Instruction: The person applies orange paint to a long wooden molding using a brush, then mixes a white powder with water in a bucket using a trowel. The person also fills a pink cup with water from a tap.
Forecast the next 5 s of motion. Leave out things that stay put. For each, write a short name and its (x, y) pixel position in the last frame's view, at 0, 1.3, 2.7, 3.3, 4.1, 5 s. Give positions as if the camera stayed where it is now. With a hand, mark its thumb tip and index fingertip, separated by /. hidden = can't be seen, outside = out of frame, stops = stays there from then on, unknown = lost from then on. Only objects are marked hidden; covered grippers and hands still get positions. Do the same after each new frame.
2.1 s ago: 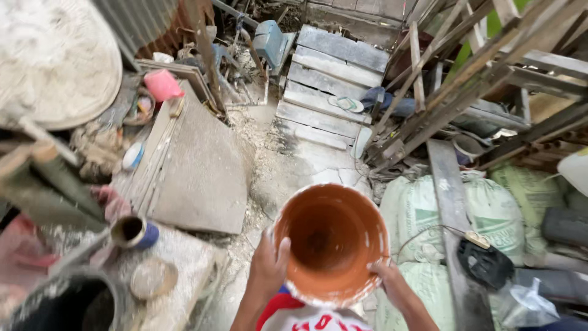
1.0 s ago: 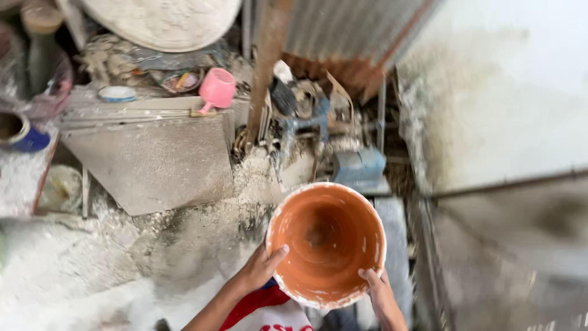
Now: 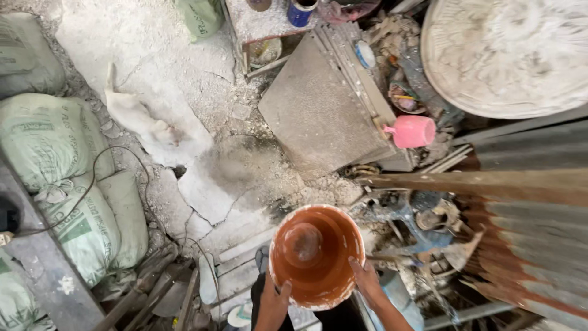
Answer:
orange plastic bucket: (317, 257) (301, 183) stops
pink cup with handle: (413, 131) (413, 131) (344, 193) (344, 195) (344, 192) (346, 197)
metal tap handle: hidden (366, 210) (363, 199) stops
left hand: (287, 280)/(272, 257) (354, 156)/(358, 147) (332, 203)/(333, 201) (332, 204)/(329, 203) stops
right hand: (351, 257)/(347, 256) (365, 220)/(365, 212) (362, 198)/(365, 196) (365, 199)/(366, 196) stops

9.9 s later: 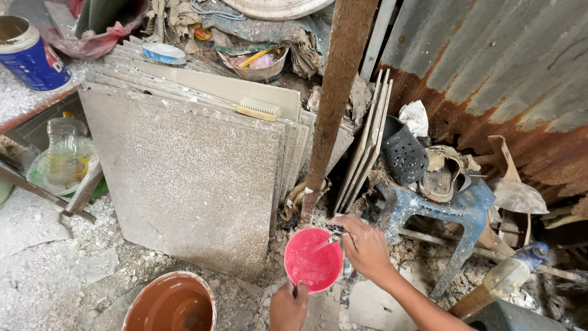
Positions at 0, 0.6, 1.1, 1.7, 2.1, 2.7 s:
right hand: (348, 232)/(337, 223) (347, 234)/(334, 224) (348, 232)/(333, 223) (349, 233)/(334, 224) (351, 234)/(334, 226) (365, 241)/(358, 249)

